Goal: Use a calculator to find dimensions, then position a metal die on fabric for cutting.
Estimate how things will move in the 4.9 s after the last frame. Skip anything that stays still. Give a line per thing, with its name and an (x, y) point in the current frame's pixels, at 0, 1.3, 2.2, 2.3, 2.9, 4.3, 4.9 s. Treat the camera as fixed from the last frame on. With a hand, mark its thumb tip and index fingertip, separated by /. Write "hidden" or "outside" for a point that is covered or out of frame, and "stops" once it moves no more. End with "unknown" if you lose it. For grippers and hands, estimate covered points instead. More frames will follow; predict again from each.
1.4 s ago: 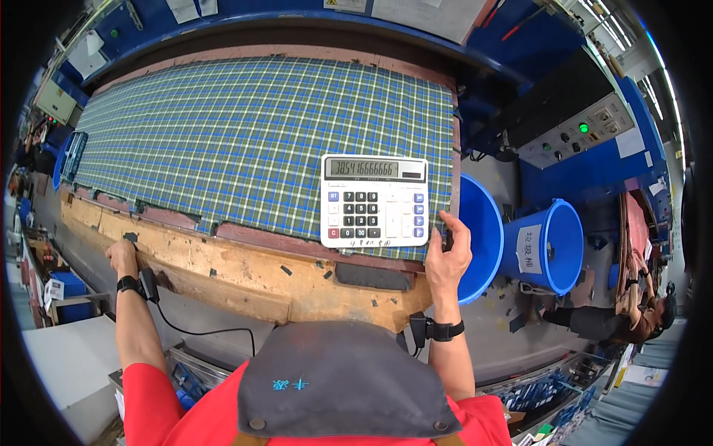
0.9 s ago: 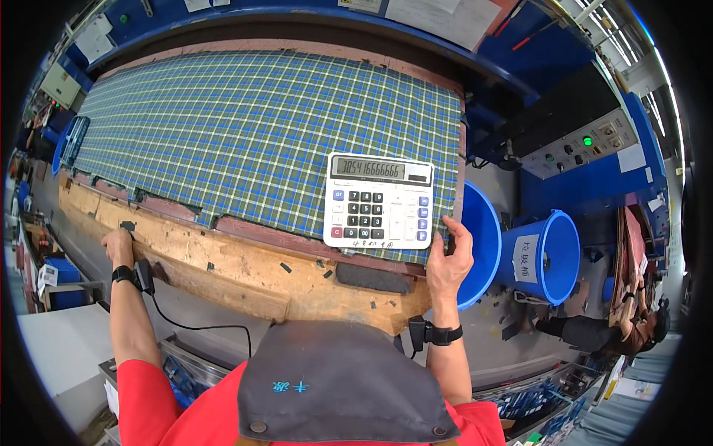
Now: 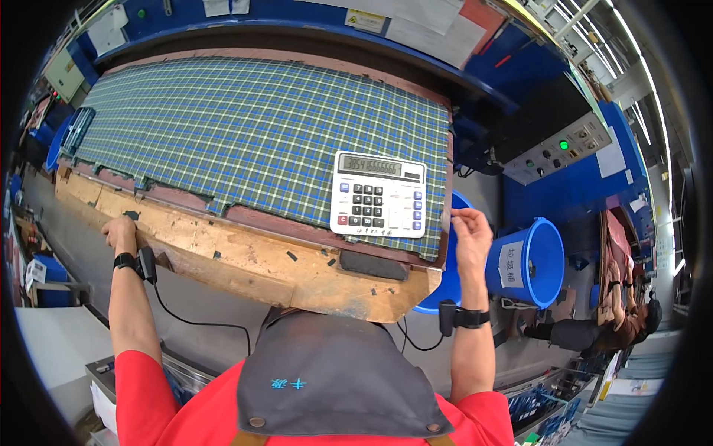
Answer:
white desktop calculator: (379, 195) (415, 224) (377, 279) (374, 285) (303, 387) outside outside
left hand: (115, 226)/(105, 241) (127, 214)/(113, 225) (215, 305)/(218, 284) (226, 312)/(234, 288) (233, 407)/(255, 386) outside outside
right hand: (456, 217)/(459, 211) (466, 205)/(460, 209) (449, 241)/(436, 245) (445, 244)/(432, 248) (324, 332)/(319, 332) (105, 312)/(111, 313) (87, 331)/(92, 329)

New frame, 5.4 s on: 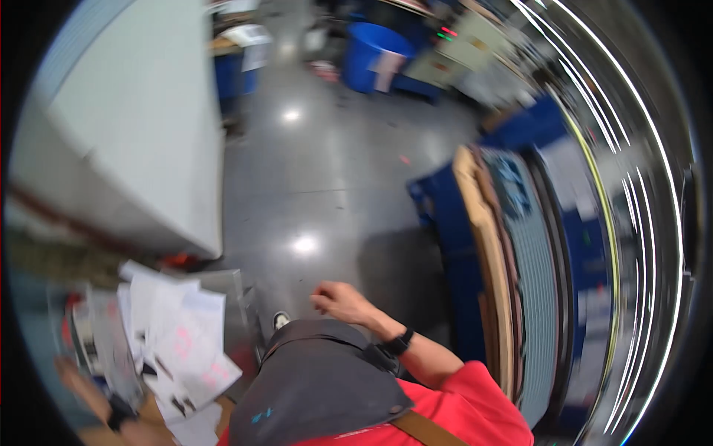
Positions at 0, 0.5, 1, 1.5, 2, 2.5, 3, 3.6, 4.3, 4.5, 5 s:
left hand: (63, 373)/(59, 366) (231, 170)/(230, 159) (478, 204)/(474, 198) (499, 157)/(499, 152) (494, 161)/(501, 155) (488, 170)/(488, 152) (480, 163)/(484, 147) (480, 167)/(493, 156) (489, 172)/(501, 159) stops
right hand: (317, 296)/(319, 301) (430, 314)/(423, 316) (499, 349)/(494, 348) (532, 342)/(530, 345) (565, 247)/(571, 245) (536, 229)/(541, 228) (535, 227)/(541, 227) (546, 229)/(549, 235) (517, 226)/(519, 234) (519, 232)/(521, 236) (517, 237)/(521, 241)

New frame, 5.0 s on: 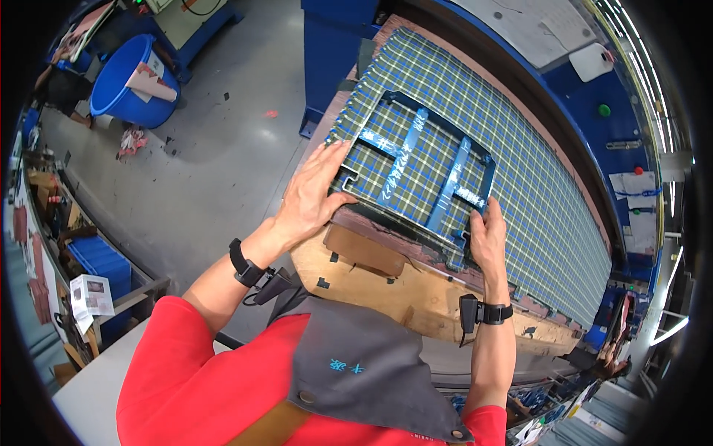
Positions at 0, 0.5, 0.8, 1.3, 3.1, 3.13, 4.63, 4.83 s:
left hand: (348, 198)/(347, 143) (351, 193)/(352, 139) (349, 193)/(351, 141) (353, 194)/(351, 143) (338, 183)/(342, 138) (338, 184)/(339, 138) (347, 191)/(350, 143) (343, 188)/(344, 140)
right hand: (475, 213)/(485, 199) (478, 212)/(487, 198) (475, 213)/(485, 199) (476, 212)/(485, 199) (472, 210)/(480, 198) (471, 209)/(480, 198) (476, 214)/(477, 187) (472, 213)/(474, 184)

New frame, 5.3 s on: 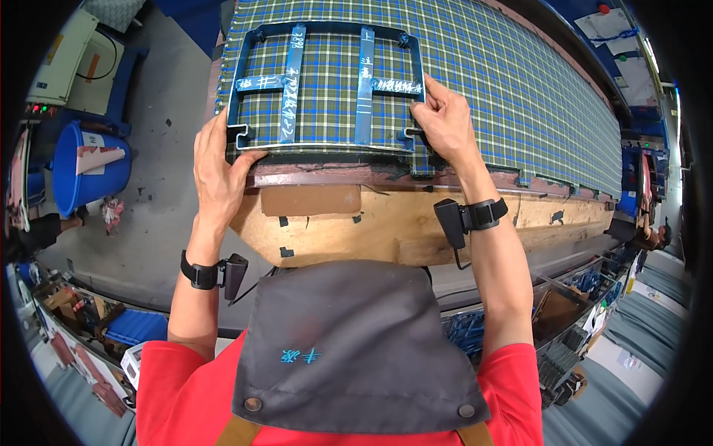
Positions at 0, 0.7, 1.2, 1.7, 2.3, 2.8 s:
large blue notched cutting die: (326, 88) (326, 89) (328, 86) (328, 85) (323, 71) (323, 71)
left hand: (255, 149)/(231, 108) (251, 147)/(230, 107) (248, 146)/(231, 106) (251, 146)/(221, 101) (218, 136)/(203, 102) (535, 243)/(545, 247)
right hand: (419, 107)/(415, 72) (417, 105)/(412, 76) (413, 103)/(416, 72) (409, 98)/(418, 74) (522, 251)/(518, 239) (536, 322)/(533, 317)

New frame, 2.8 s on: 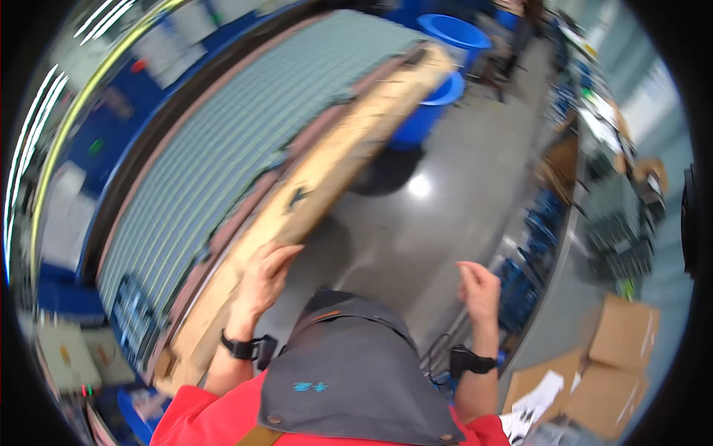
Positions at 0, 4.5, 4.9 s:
left hand: (279, 261)/(291, 250) (595, 189)/(592, 190) (602, 184)/(600, 182)
right hand: (461, 265)/(455, 263) (553, 129)/(548, 130) (554, 132)/(549, 133)

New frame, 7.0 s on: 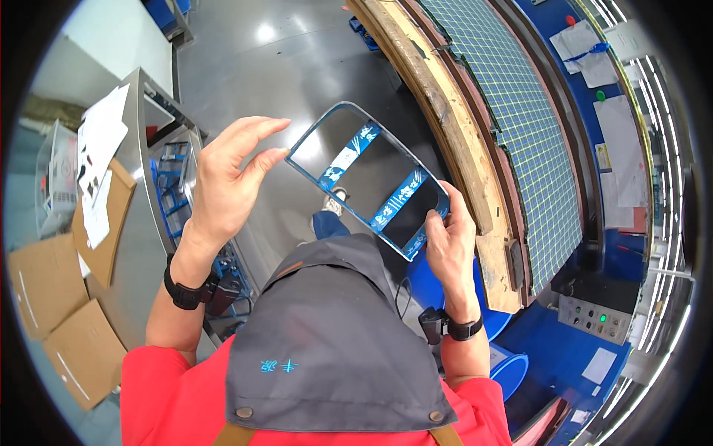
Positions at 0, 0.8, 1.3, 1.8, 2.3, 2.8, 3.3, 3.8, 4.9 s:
small blue rounded cutting die: (368, 181) (417, 43) (449, 34) (435, 40) (454, 24) (456, 33) (453, 27) (455, 27) (457, 13)
left hand: (282, 153)/(284, 123) (377, 22)/(397, 5) outside outside (434, 1)/outside (427, 17)/(440, 16) (430, 17)/(437, 17) (434, 16)/(441, 17) (430, 7)/(436, 9)
right hand: (432, 212)/(434, 183) (453, 90)/(458, 76) (471, 86)/(482, 80) (447, 63)/(445, 62) (464, 64)/(459, 61) (476, 69)/(482, 71) (475, 64)/(484, 65) (477, 68)/(488, 64) (476, 56)/(500, 43)

